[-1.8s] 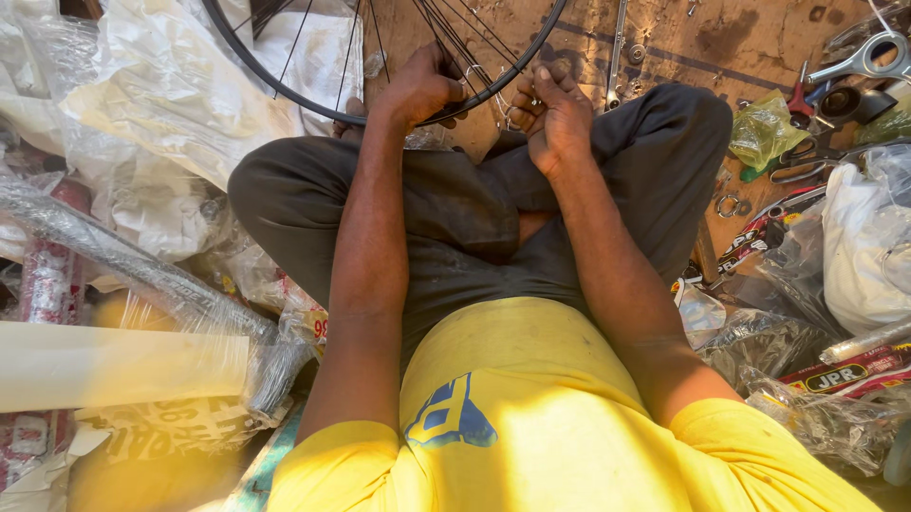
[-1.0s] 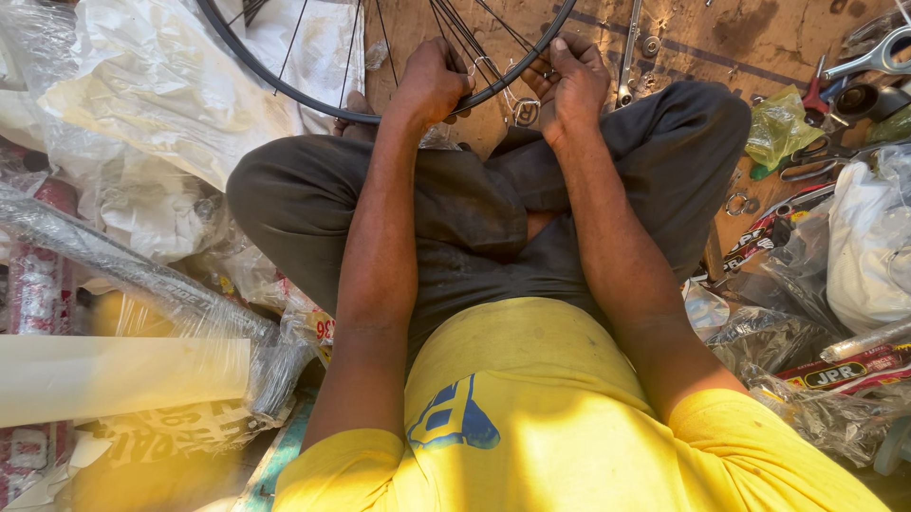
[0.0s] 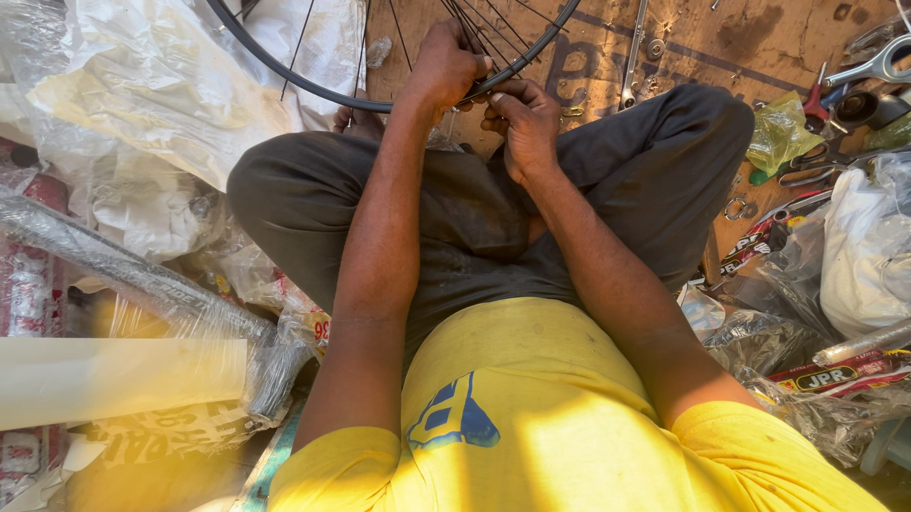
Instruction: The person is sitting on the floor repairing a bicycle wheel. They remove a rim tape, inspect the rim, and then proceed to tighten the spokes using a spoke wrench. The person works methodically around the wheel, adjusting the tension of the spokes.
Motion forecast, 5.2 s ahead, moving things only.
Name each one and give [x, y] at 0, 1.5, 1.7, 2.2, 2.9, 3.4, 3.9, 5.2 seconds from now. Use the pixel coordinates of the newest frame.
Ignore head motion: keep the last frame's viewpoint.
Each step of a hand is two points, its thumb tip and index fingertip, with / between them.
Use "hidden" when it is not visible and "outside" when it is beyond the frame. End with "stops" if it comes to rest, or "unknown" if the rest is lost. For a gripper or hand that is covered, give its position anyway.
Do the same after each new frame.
black spoked bicycle wheel: [391, 17] [392, 16] [392, 15] [373, 26] [397, 8] [397, 19] [397, 7] outside
left hand: [491, 52]/[480, 53] [492, 59]/[482, 54] [492, 60]/[481, 54] [433, 57]/[427, 48] [508, 64]/[498, 63] [499, 55]/[491, 50] [509, 52]/[492, 47] [523, 58]/[503, 55]
right hand: [496, 94]/[493, 88] [499, 90]/[504, 75] [500, 89]/[509, 72] [563, 85]/[563, 69] [554, 85]/[555, 75] [513, 103]/[516, 97] [506, 103]/[516, 101] [523, 96]/[529, 94]

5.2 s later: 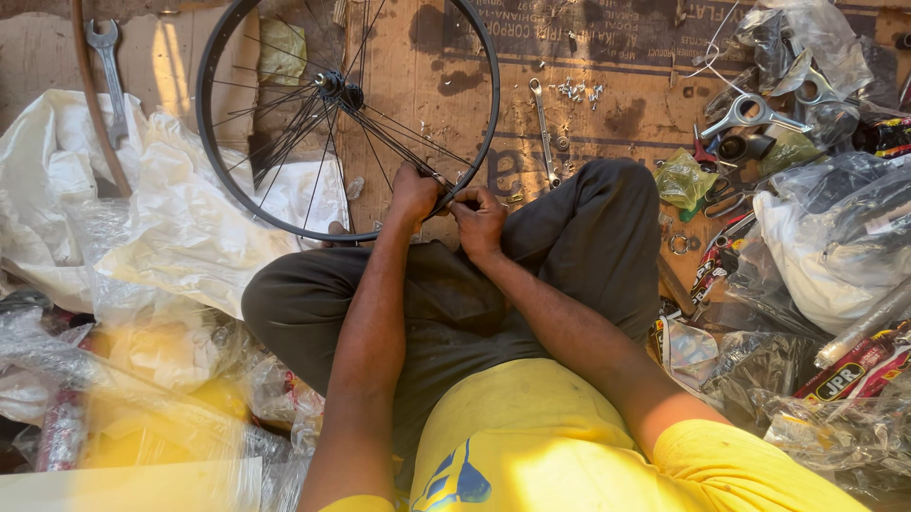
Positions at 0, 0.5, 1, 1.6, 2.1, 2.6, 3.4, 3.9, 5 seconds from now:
left hand: [443, 175]/[430, 177] [443, 177]/[434, 176] [446, 174]/[436, 177] [440, 175]/[436, 171] [442, 176]/[441, 185] [438, 149]/[436, 157] [450, 159]/[449, 168] [456, 164]/[454, 175] [459, 173]/[460, 179]
right hand: [453, 201]/[457, 198] [452, 198]/[457, 196] [451, 197]/[460, 194] [450, 187]/[456, 179] [452, 190]/[454, 184] [454, 182]/[458, 176] [463, 182]/[463, 178] [474, 182]/[480, 166] [471, 179]/[469, 172]

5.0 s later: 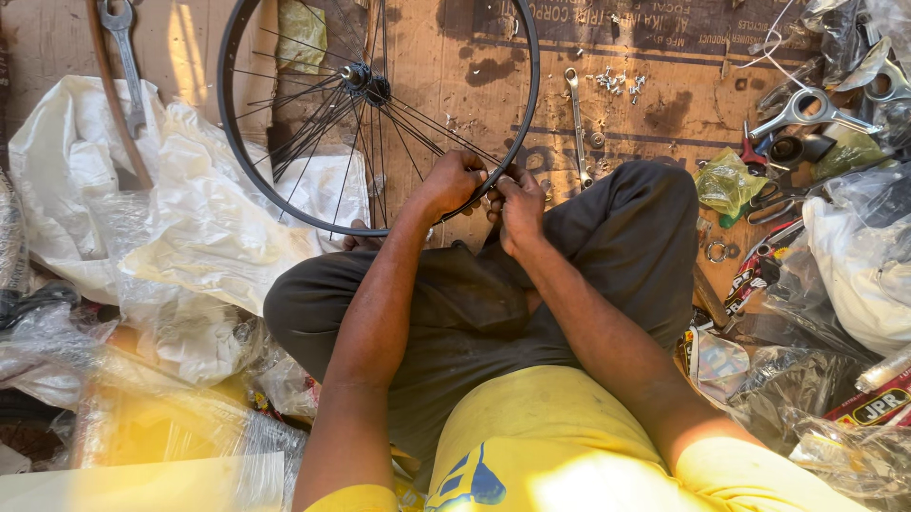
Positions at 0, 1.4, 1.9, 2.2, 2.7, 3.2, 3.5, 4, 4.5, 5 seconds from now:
black spoked bicycle wheel: [374, 85] [373, 168] [372, 171] [375, 175] [375, 181] [371, 180] [375, 183] stops
left hand: [487, 171]/[487, 177] [460, 170]/[467, 163] [457, 165]/[462, 160] [456, 182]/[466, 166] [466, 171]/[461, 179] [460, 176]/[466, 170] [465, 174]/[465, 179] [474, 175]/[475, 180] [454, 171]/[467, 162] [468, 177]/[472, 153]
right hand: [500, 177]/[497, 169] [484, 190]/[482, 181] [484, 188]/[482, 179] [484, 187]/[485, 177] [483, 189]/[481, 178] [480, 186]/[476, 179] [482, 187]/[480, 181] [485, 185]/[481, 180] [491, 189]/[498, 185] [493, 185]/[499, 179]

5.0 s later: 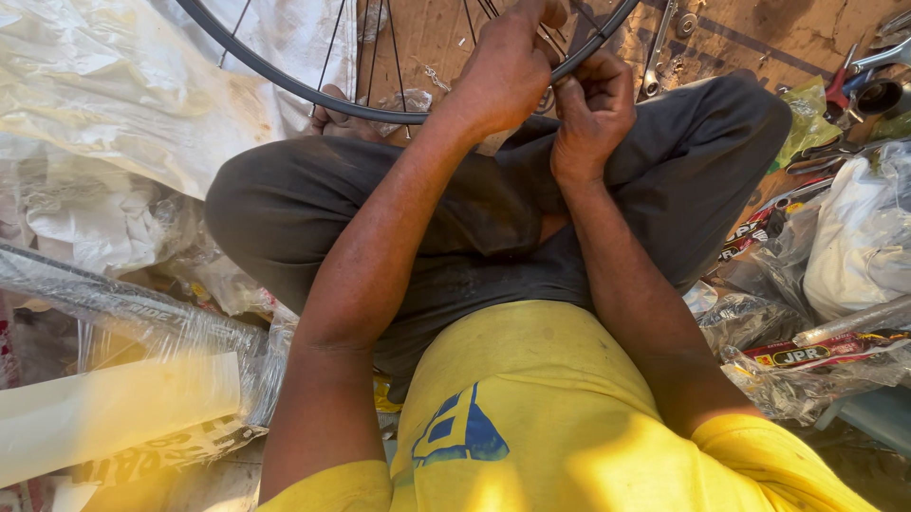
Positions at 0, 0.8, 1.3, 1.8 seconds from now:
black spoked bicycle wheel: [406, 21] [410, 8] outside [416, 7]
left hand: [538, 49]/[555, 10] [528, 40]/[550, 8] [556, 56]/[549, 39] [499, 134]/[497, 124]
right hand: [568, 75]/[580, 67] [574, 65]/[578, 65] [576, 62]/[579, 63] [518, 81]/[529, 58]

